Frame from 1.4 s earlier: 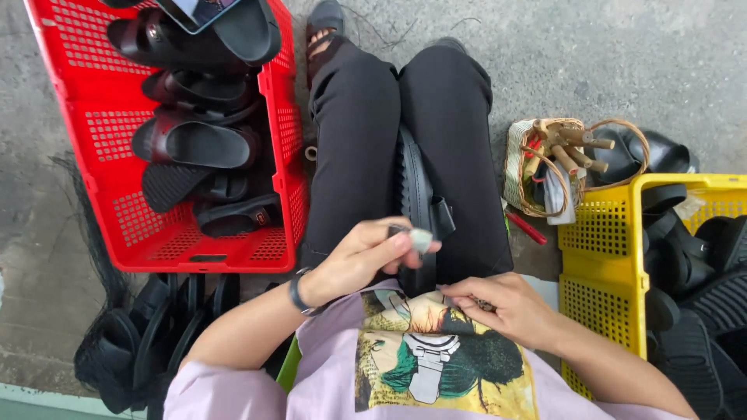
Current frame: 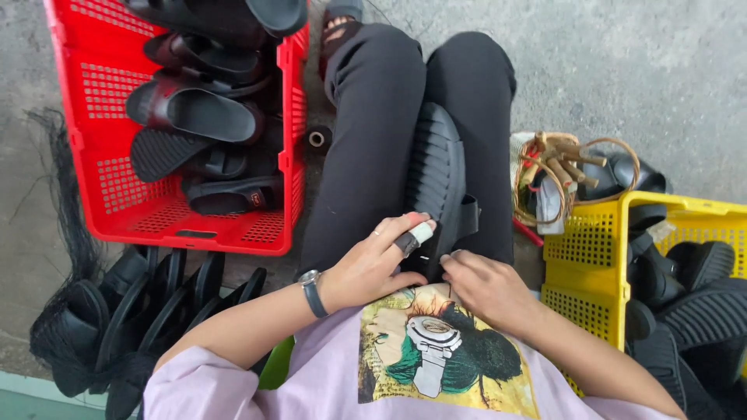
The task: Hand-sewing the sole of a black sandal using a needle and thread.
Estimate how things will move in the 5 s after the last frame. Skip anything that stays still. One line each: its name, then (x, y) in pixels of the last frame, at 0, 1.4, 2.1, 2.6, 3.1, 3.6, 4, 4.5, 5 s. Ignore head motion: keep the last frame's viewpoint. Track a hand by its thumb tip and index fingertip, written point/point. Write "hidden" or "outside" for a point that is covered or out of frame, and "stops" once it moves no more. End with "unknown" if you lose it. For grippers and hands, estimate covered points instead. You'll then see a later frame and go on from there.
black sandal with ridged sole: (438, 190) (433, 207) (440, 199) (441, 201) (441, 201) (444, 199) (439, 195) (433, 187) (428, 190)
wooden-handled sewing awl: (451, 257) (454, 270) (468, 260) (478, 282) (489, 305) (473, 262) (466, 259) (447, 253) (468, 261)
black sewing thread: hidden (408, 258) (354, 251) (477, 259) (413, 255) (390, 220) (476, 215) (404, 250) (339, 245)
left hand: (433, 282)/(419, 237) (414, 277)/(409, 249) (446, 293)/(425, 289) (429, 297)/(411, 292) (415, 259)/(417, 277) (385, 188)/(373, 165) (429, 278)/(430, 197) (426, 275)/(407, 255) (420, 262)/(414, 247)
right hand: (446, 280)/(436, 259) (451, 288)/(440, 265) (475, 276)/(464, 261) (589, 250)/(573, 246) (471, 297)/(455, 288) (477, 271)/(449, 251) (474, 270)/(443, 249) (450, 266)/(445, 254) (489, 277)/(472, 261)

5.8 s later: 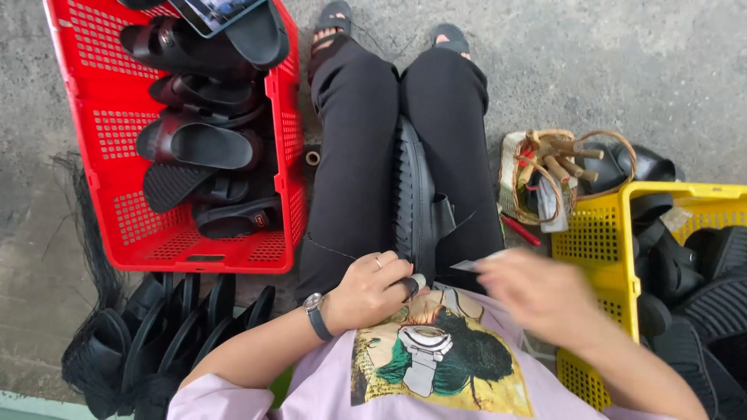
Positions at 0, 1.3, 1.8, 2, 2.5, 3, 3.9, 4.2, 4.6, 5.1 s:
black sandal with ridged sole: (417, 198) (418, 211) (416, 203) (417, 203) (412, 203) (412, 203) (409, 200) (414, 206) (421, 208) (419, 224)
wooden-handled sewing awl: (479, 266) (446, 267) (453, 255) (429, 253) (450, 256) (433, 256) (505, 260) (449, 268) (457, 275) (468, 285)
black sewing thread: (336, 250) (372, 221) (326, 228) (326, 228) (326, 228) (326, 228) (328, 255) (336, 254) (480, 238) (403, 233)
left hand: (423, 285)/(407, 290) (343, 174)/(345, 183) (418, 279)/(410, 199) (418, 279)/(405, 203) (420, 281)/(405, 207) (414, 289)/(402, 208) (422, 277)/(417, 268) (418, 296)/(417, 286) (413, 281)/(390, 253) (399, 191)/(419, 208)
right hand: (500, 276)/(492, 259) (451, 280)/(443, 255) (465, 267)/(430, 246) (440, 263)/(422, 246) (458, 268)/(427, 248) (452, 267)/(411, 249) (505, 280)/(470, 255) (468, 285)/(451, 263) (571, 239)/(563, 211) (452, 289)/(435, 277)

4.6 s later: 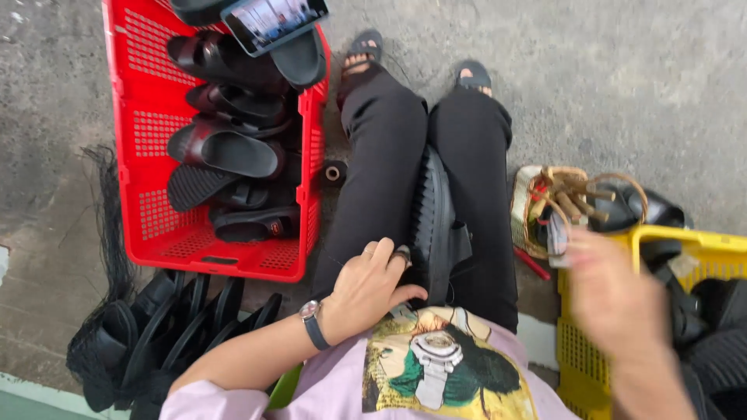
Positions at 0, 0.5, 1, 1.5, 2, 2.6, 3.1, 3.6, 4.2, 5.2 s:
black sandal with ridged sole: (437, 224) (436, 239) (442, 221) (437, 218) (435, 216) (428, 216) (429, 215) (430, 214) (429, 221) (454, 264)
wooden-handled sewing awl: (466, 292) (477, 301) (480, 269) (475, 273) (455, 266) (469, 268) (457, 266) (526, 276) (487, 305) hidden
black sewing thread: (490, 257) (417, 247) (416, 251) (415, 255) (414, 259) (425, 264) (436, 270) (348, 255) (354, 249) hidden
left hand: (424, 294)/(404, 265) (420, 205)/(437, 223) (418, 270)/(428, 211) (433, 292)/(433, 211) (433, 284)/(408, 257) (434, 286)/(421, 222) (416, 297)/(419, 286) (439, 284)/(433, 271) (444, 293)/(439, 287) (503, 211)/(474, 180)
right hand: (578, 264)/(572, 237) (462, 305)/(446, 292) (481, 282)/(452, 256) (479, 283)/(441, 258) (461, 277)/(454, 261) (465, 275)/(440, 255) (457, 276)/(458, 257) (523, 299)/(512, 296) (468, 307)/(463, 302) unknown

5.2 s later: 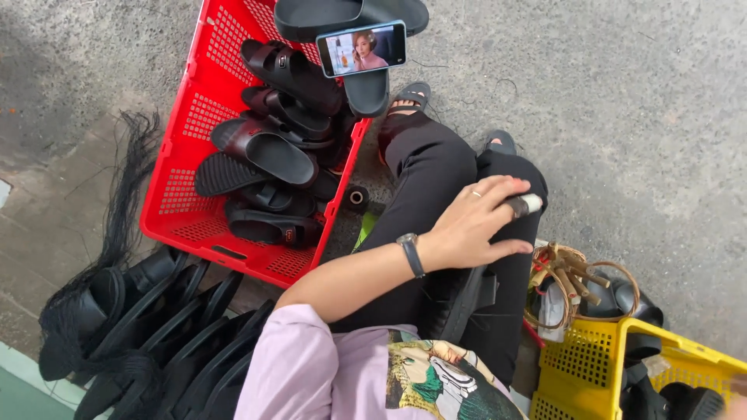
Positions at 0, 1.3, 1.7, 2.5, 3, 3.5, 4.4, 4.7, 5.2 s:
black sandal with ridged sole: (458, 297) (458, 297) (458, 297) (458, 297) (458, 297) (458, 297) (465, 248) stops
wooden-handled sewing awl: hidden (520, 294) (530, 287) (395, 318) (396, 310) (463, 295) (533, 327) (514, 328) (522, 324)
black sewing thread: hidden (442, 283) (479, 293) (366, 297) (388, 304) (408, 311) (372, 282) stops
left hand: (531, 245)/(510, 214) (343, 258)/(347, 250) (303, 248)/(304, 236) outside (316, 325)/(315, 299) (377, 247)/(380, 244) (482, 330)/(474, 329) (490, 348)/(470, 329) (493, 336)/(482, 322)

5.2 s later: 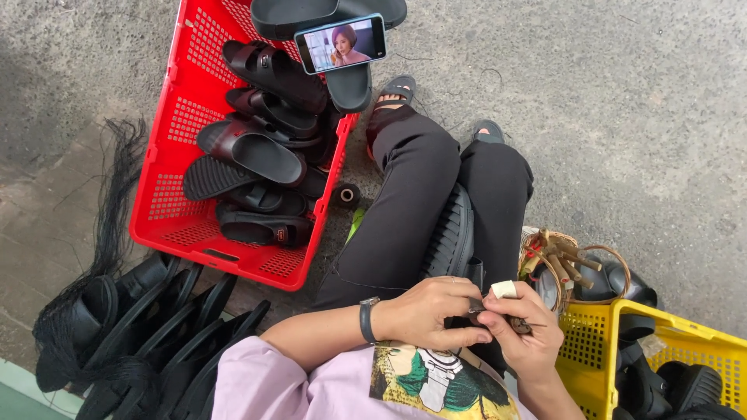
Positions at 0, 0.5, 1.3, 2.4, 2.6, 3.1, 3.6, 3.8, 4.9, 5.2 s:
black sandal with ridged sole: (454, 245) (457, 246) (470, 240) (453, 245) (459, 248) (457, 255) (456, 245) (456, 252) stops
wooden-handled sewing awl: (516, 323) (511, 329) (503, 338) (479, 295) (458, 288) (469, 293) (475, 303) (475, 303) (476, 300) (484, 288)
black sewing thread: (368, 283) (396, 279) (445, 271) hidden hidden (432, 278) (369, 267) (486, 295) (434, 236) (393, 209)
left hand: (485, 338)/(475, 324) (449, 317)/(450, 244) (447, 231)/(452, 266) (445, 305)/(453, 234) (450, 306)/(450, 239) (432, 290)/(435, 272) (447, 309)/(448, 302) (448, 314)/(437, 311) (432, 183)/(429, 195) (447, 287)/(459, 226)
right hand: (480, 316)/(488, 305) (498, 316)/(496, 295) (479, 323)/(467, 312) (485, 310)/(456, 277) (465, 298)/(456, 277) (465, 308)/(466, 287) (486, 321)/(482, 303) (601, 316)/(592, 312) (476, 304)/(465, 278) (487, 295)/(460, 271)

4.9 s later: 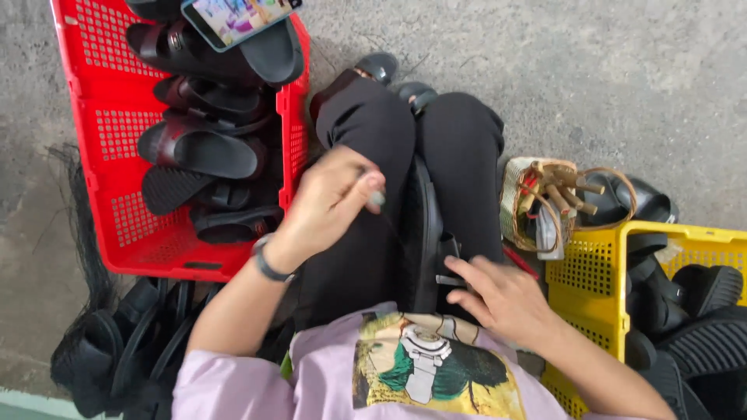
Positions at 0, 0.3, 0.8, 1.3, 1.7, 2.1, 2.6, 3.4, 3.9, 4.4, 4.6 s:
black sandal with ridged sole: (425, 233) (424, 229) (426, 230) (430, 219) (429, 225) (425, 229) (424, 226) (425, 234) (427, 237) (443, 237) (433, 235)
wooden-handled sewing awl: (455, 281) (464, 266) (442, 265) (459, 255) (445, 254) (451, 269) (503, 277) (493, 302) (476, 316) (485, 312) (489, 311)
black sewing thread: (393, 230) (343, 207) hidden hidden hidden (326, 264) (337, 257) (339, 258) (345, 265) (479, 282) (445, 281)
left hand: (377, 172)/(378, 184) (420, 278)/(419, 213) (424, 293)/(420, 220) (432, 284)/(407, 241) (424, 290)/(398, 249) (408, 292)/(418, 276) (430, 287)/(428, 282) (430, 303)/(424, 298) (445, 337)/(433, 318) (443, 311)/(419, 240) (410, 282)/(393, 278)
right hand: (457, 285)/(441, 260) (468, 271)/(434, 253) (453, 278)/(433, 256) (462, 269)/(436, 249) (450, 265)/(426, 249) (450, 276)/(448, 256) (510, 299)/(479, 272) (470, 302)/(463, 295) (460, 320)/(456, 312) (586, 272)/(549, 256) (467, 304)/(462, 272)

